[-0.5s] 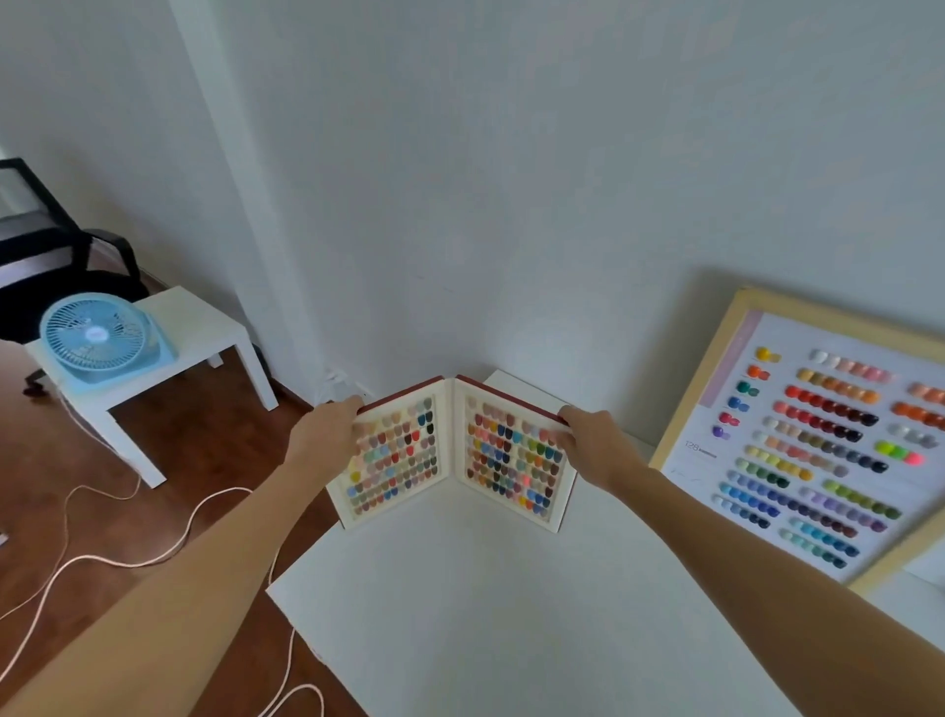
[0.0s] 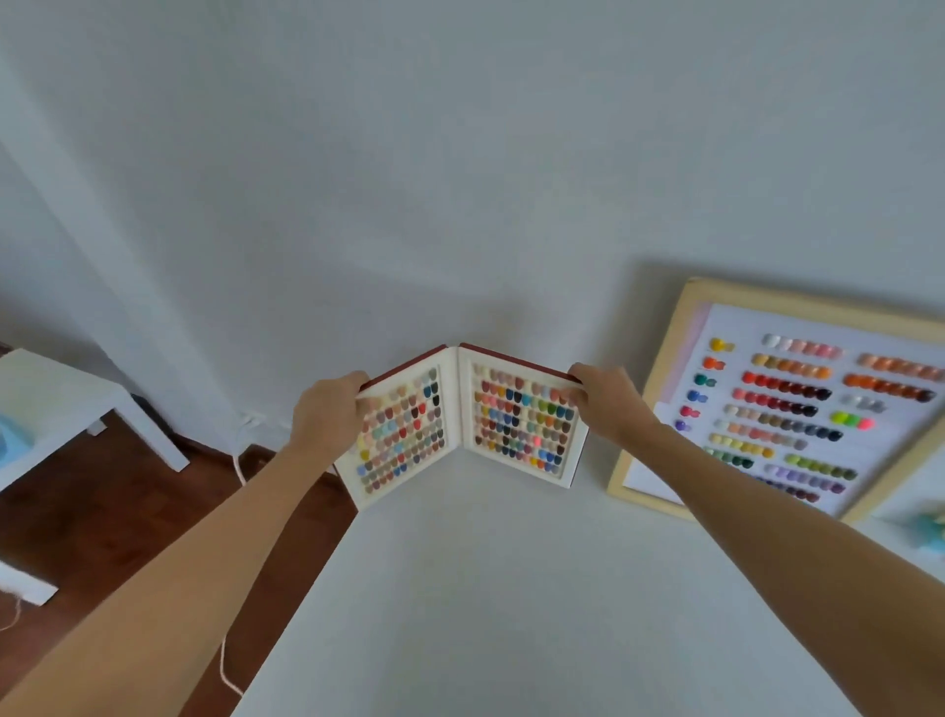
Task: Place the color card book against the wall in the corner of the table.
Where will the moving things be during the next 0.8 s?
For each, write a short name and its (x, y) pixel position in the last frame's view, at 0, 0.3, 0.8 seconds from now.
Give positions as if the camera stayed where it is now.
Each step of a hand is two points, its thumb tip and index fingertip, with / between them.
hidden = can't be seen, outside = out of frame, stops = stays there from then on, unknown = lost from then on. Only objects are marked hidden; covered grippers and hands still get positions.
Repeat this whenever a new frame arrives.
open color card book with red cover: (459, 411) (482, 379) (481, 378)
left hand: (366, 393)/(364, 390) (406, 358)/(401, 356) (412, 358)/(407, 358)
right hand: (562, 388)/(565, 389) (577, 363)/(582, 366) (577, 359)/(576, 359)

